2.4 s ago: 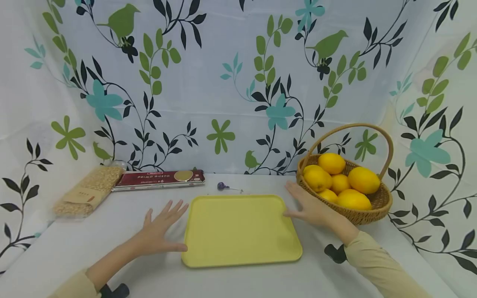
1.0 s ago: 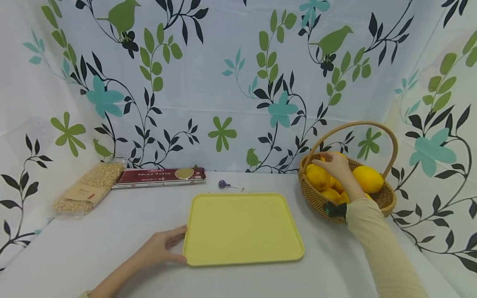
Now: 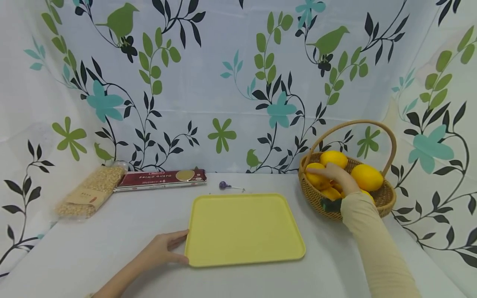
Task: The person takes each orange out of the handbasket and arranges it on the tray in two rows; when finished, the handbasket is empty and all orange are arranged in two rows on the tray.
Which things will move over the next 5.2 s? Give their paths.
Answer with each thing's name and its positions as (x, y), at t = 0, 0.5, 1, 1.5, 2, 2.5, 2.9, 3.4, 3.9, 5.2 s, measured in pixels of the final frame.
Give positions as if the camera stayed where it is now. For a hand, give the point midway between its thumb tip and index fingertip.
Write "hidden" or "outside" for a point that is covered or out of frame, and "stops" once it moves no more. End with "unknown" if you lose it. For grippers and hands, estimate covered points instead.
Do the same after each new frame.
orange: (317, 175) (319, 175) (323, 169) (327, 166) (316, 165) (278, 169) (246, 172) (223, 181) (211, 189) (203, 195)
right hand: (312, 167) (315, 169) (321, 162) (327, 160) (315, 160) (279, 166) (247, 170) (222, 179) (209, 188) (201, 193)

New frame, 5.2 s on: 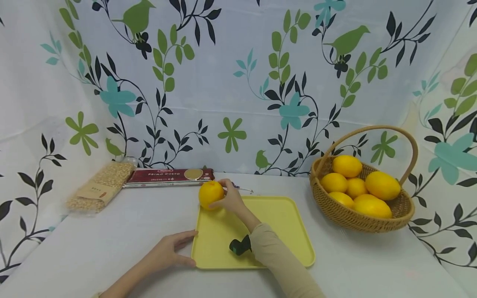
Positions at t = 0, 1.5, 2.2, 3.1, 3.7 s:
right hand: (210, 192) (231, 180) (287, 163) (353, 150) (365, 151)

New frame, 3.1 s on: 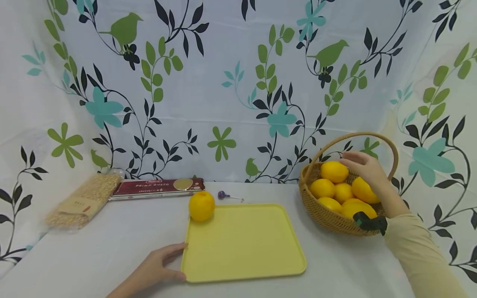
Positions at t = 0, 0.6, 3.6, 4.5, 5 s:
orange: (365, 190) (365, 190) hidden (346, 175) (330, 180)
right hand: (338, 156) (350, 156) unknown

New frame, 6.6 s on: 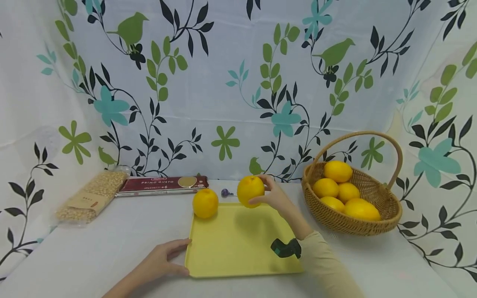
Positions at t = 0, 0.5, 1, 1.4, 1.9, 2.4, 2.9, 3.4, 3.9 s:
orange: (251, 191) (238, 198) (237, 203) stops
right hand: (249, 187) (236, 194) (234, 199) (234, 198) (234, 198) (239, 196) (260, 176) (300, 162) (328, 154)

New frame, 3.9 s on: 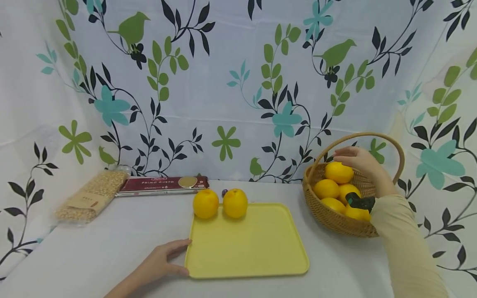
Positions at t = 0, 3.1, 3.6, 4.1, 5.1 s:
orange: (339, 172) hidden (321, 174) (296, 185) (271, 199)

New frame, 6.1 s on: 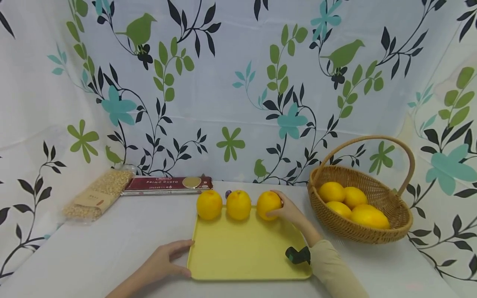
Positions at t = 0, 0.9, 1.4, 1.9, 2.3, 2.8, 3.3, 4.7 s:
orange: (370, 217) (370, 217) (370, 217) (370, 217) (370, 217) (370, 217) (372, 215) (363, 207)
right hand: (264, 201) (261, 201) (261, 202) (271, 193) (295, 182) (333, 186) (345, 206) (353, 198)

